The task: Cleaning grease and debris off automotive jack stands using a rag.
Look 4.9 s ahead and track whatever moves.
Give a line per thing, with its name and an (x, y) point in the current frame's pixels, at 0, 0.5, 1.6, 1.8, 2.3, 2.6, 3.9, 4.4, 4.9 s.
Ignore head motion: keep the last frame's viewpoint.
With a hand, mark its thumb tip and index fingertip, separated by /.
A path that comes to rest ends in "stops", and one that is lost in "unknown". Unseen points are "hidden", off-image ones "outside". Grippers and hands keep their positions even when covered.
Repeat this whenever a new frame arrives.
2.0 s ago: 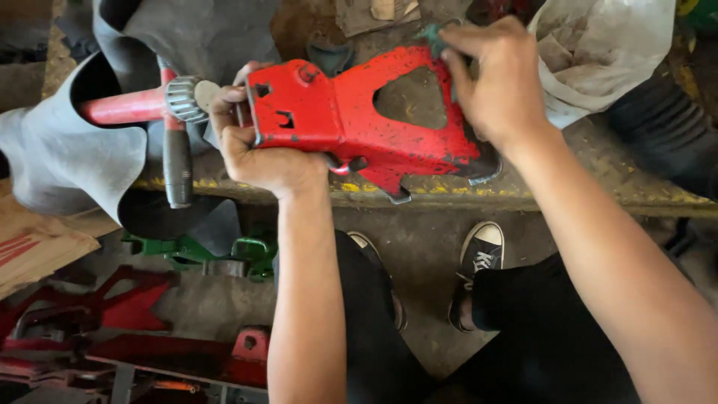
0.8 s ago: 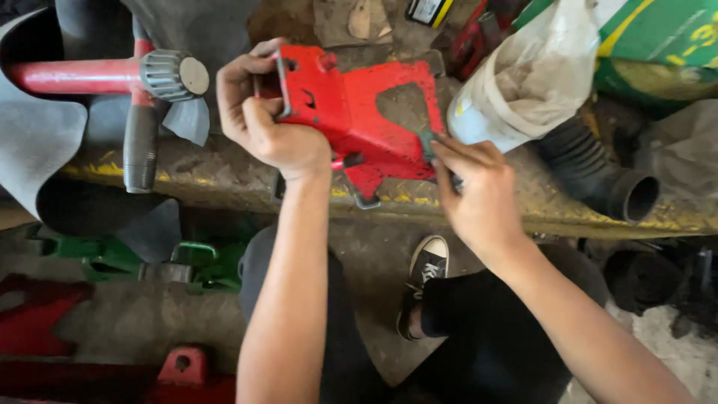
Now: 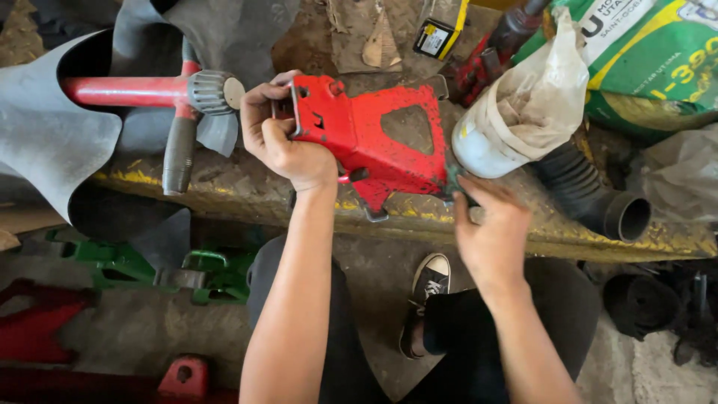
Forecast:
red metal jack stand: (368, 140) (349, 130) (334, 140) (345, 143) (351, 144) (353, 143) (357, 144) (349, 135) (351, 138)
small green rag: (452, 180) (355, 148) (290, 66) (321, 68) (323, 69) (324, 77) (348, 124) (347, 142) (331, 129)
left hand: (279, 121)/(282, 97) (275, 121)/(274, 94) (245, 117)/(269, 99) (268, 114)/(289, 98) (273, 111)/(291, 94) (274, 112)/(290, 96) (250, 117)/(268, 100) (239, 117)/(260, 103) (244, 118)/(261, 102)
right hand: (457, 192)/(458, 173) (372, 153)/(365, 133) (314, 85)/(304, 59) (338, 81)/(338, 61) (346, 83)/(337, 54) (337, 87)/(328, 69) (375, 162)/(352, 125) (369, 173)/(347, 129) (359, 175)/(330, 127)

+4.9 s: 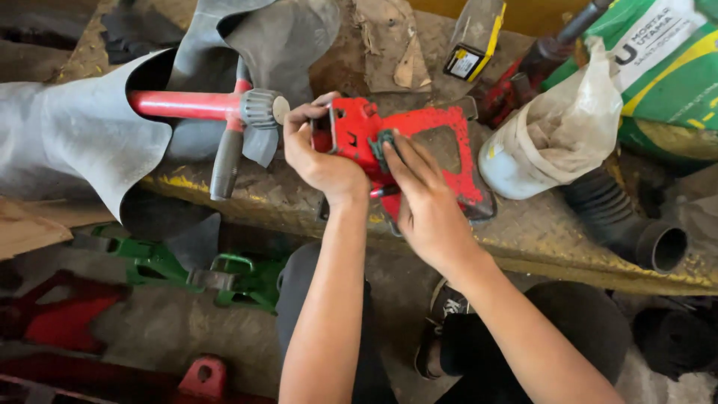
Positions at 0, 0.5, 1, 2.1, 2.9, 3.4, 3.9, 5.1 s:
red metal jack stand: (398, 155) (398, 155) (404, 153) (401, 161) (408, 159) (404, 165) (414, 160) (406, 154)
small green rag: (383, 146) (387, 116) (391, 136) (451, 151) (452, 115) (453, 144) (472, 173) (471, 141)
left hand: (301, 130)/(318, 116) (311, 127)/(327, 113) (314, 125)/(331, 113) (325, 124)/(341, 116) (330, 124)/(345, 116) (326, 128)/(343, 120) (325, 131)/(341, 118) (308, 136)/(324, 123)
right hand: (404, 190)/(383, 144) (412, 165)/(392, 116) (397, 163)/(396, 128) (468, 163)/(455, 137) (466, 136)/(455, 112) (468, 154)/(461, 131) (486, 181)/(476, 155) (488, 155)/(476, 122)

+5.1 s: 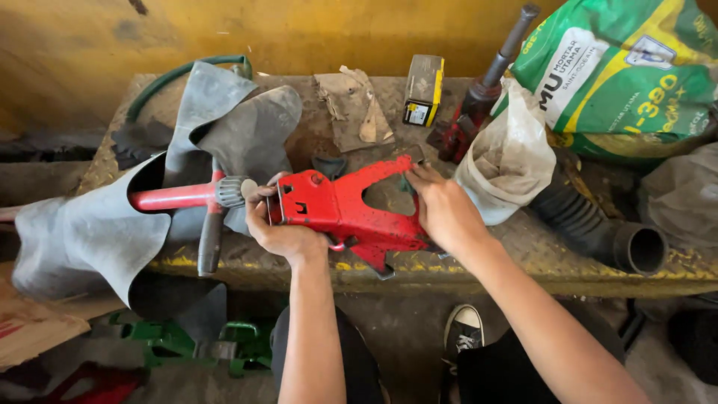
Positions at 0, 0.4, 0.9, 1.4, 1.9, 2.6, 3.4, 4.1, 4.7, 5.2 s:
red metal jack stand: (348, 208) (350, 213) (353, 212) (354, 210) (351, 215) (350, 206) (347, 213) (351, 215) (373, 208) (362, 211)
small green rag: (409, 185) (409, 190) (405, 167) (420, 207) (426, 243) (345, 231) (339, 243) (325, 186) (403, 238) (344, 223)
left hand: (258, 207)/(270, 194) (259, 205)/(274, 195) (259, 203)/(274, 193) (264, 204)/(276, 191) (265, 202)/(276, 190) (263, 200)/(274, 189) (273, 194)/(281, 180) (288, 191)/(295, 176) (311, 182)/(323, 185) (286, 180)/(338, 172)
right hand: (428, 195)/(410, 169) (430, 205)/(411, 175) (424, 175)/(406, 157) (436, 223)/(422, 188) (439, 266)/(430, 234) (374, 275)/(343, 223) (363, 248)/(338, 225) (346, 211)/(323, 187) (415, 256)/(401, 235) (357, 231)/(332, 214)

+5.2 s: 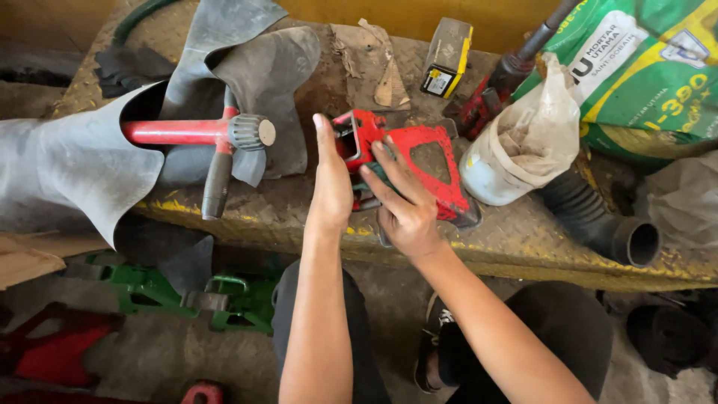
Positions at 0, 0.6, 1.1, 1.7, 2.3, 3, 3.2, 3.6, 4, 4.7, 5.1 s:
red metal jack stand: (395, 166) (390, 165) (398, 171) (403, 164) (403, 162) (416, 169) (417, 169) (423, 168) (432, 169) (441, 159) (440, 157)
small green rag: (376, 176) (369, 190) (385, 190) (459, 209) (462, 195) (471, 201) (491, 210) (577, 201) (503, 201) (517, 149) (504, 142)
left hand: (316, 119)/(372, 119) (321, 118)/(369, 120) (334, 121)/(376, 125) (334, 110)/(373, 118) (338, 124)/(359, 116) (393, 144)/(358, 97) (382, 140)/(358, 109) (352, 144)/(326, 149) (352, 135)/(323, 149) (363, 139)/(341, 142) (419, 148)/(332, 106)
right hand: (386, 187)/(367, 163) (389, 180)/(374, 139) (387, 202)/(407, 147) (450, 212)/(478, 181) (458, 200)/(468, 170) (466, 206)/(475, 180) (486, 210)/(488, 197) (562, 191)/(556, 196) (492, 181)/(485, 199) (501, 138)/(508, 154) (490, 132)/(497, 143)

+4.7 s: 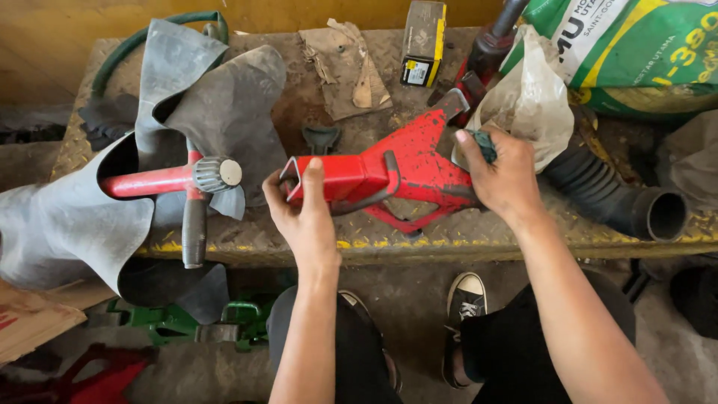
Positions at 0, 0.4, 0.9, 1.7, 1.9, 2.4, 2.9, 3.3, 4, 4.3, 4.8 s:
red metal jack stand: (398, 171) (392, 170) (388, 167) stops
small green rag: (480, 145) (465, 140) (473, 140) (415, 150) (387, 196) (400, 192) (482, 74) (410, 142) (372, 158) (382, 173) (437, 176)
left hand: (310, 168)/(295, 171) (363, 169)/(265, 147) (363, 181)/(292, 132) (372, 182)/(292, 133) (373, 181)/(295, 131) (369, 180)/(294, 132) (371, 179)/(297, 133) (373, 178)/(299, 132) (371, 179)/(298, 132) (370, 177)/(299, 132) (377, 174)/(299, 126)
right hand: (460, 137)/(474, 151) (446, 134)/(459, 142) (456, 132)/(465, 138) (415, 174)/(396, 135) (391, 172)/(389, 150) (401, 160)/(397, 141) (484, 72)/(507, 58) (407, 148)/(414, 134) (398, 172)/(387, 160) (399, 179)/(392, 163) (440, 186)/(444, 172)

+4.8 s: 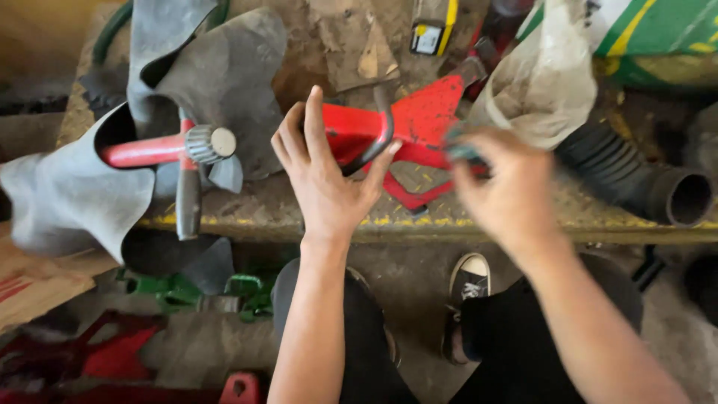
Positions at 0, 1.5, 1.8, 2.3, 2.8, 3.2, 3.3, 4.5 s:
small green rag: (461, 147) (460, 73) (363, 98) (363, 106) (343, 105) (347, 132) (362, 125) (508, 170)
left hand: (394, 144)/(310, 88) (404, 148)/(315, 84) (402, 147)/(304, 88) (401, 148)/(304, 90) (399, 152)/(296, 88) (380, 144)/(289, 87) (381, 143)/(284, 86) (405, 151)/(327, 83)
right hand: (464, 159)/(469, 142) (460, 91)/(448, 76) (391, 121)/(380, 98) (379, 127)/(387, 92) (360, 122)/(350, 90) (359, 145)/(359, 118) (373, 145)/(370, 115) (490, 184)/(512, 175)

